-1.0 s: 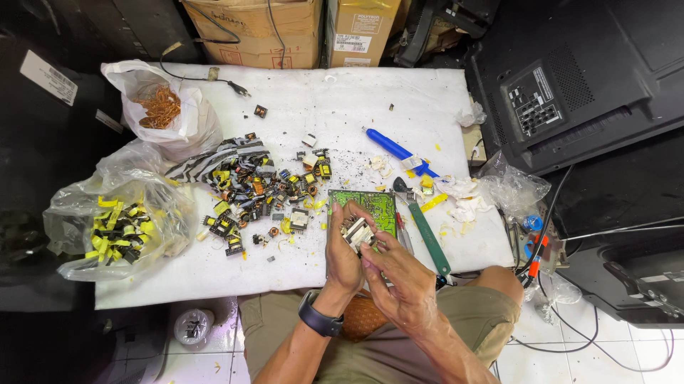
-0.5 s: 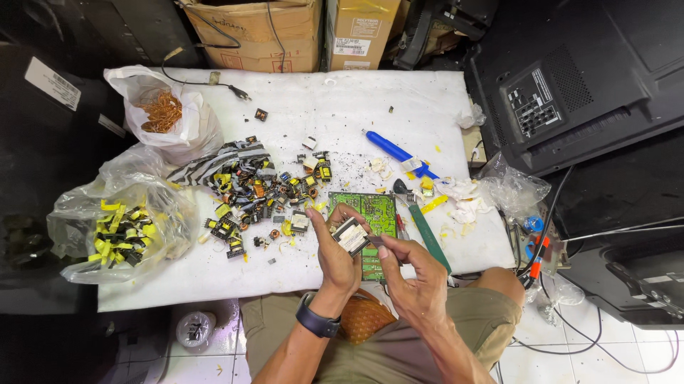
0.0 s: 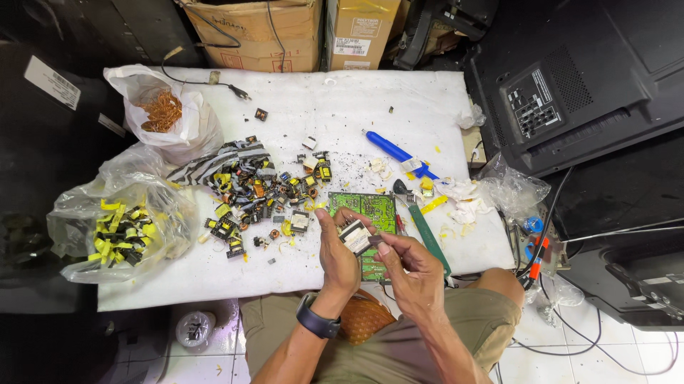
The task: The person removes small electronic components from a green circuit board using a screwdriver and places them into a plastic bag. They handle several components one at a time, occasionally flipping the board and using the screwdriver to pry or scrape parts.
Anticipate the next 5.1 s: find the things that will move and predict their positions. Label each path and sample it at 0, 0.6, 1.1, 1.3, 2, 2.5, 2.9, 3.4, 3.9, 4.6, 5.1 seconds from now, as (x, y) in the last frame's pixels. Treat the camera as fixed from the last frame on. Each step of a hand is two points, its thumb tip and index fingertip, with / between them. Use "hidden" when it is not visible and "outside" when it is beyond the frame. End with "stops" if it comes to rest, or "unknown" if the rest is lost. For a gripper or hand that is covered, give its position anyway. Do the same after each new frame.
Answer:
small black transformer wrapped in white tape: (356, 237) (360, 237) (362, 237) (360, 236) (357, 235) (331, 229) (338, 220) (349, 223) (350, 228) (350, 224) (353, 229)
thin metal blade tool: (377, 242) (378, 243) (383, 248) (385, 245) (392, 234) (396, 227) (400, 236) (373, 233) (368, 232) hidden hidden
left hand: (317, 213)/(366, 226) (324, 209)/(371, 227) (325, 225)/(371, 224) (324, 231)/(369, 224) (316, 222)/(367, 226) (294, 203)/(335, 210) (305, 201)/(332, 202) (318, 206)/(356, 202) (314, 206)/(356, 209) (307, 210)/(355, 209) (310, 215)/(356, 211)
right hand: (384, 249)/(382, 237) (383, 251)/(380, 240) (381, 248)/(383, 228) (372, 247)/(378, 227) (371, 246)/(371, 248) (398, 233)/(389, 232) (406, 226)/(401, 219) (370, 226)/(364, 218) (370, 238)/(364, 230) (362, 250)/(355, 240) (367, 258)/(362, 248)

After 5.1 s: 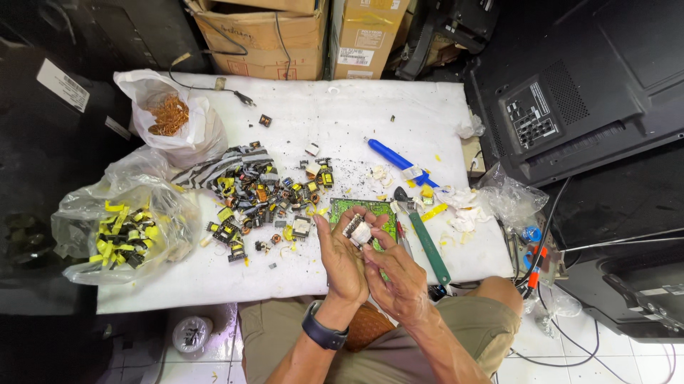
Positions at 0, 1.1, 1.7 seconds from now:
left hand: (315, 217)/(360, 215) (324, 214)/(354, 221) (338, 210)/(360, 220)
right hand: (372, 260)/(366, 251) (384, 249)/(381, 240) (389, 250)/(386, 241)

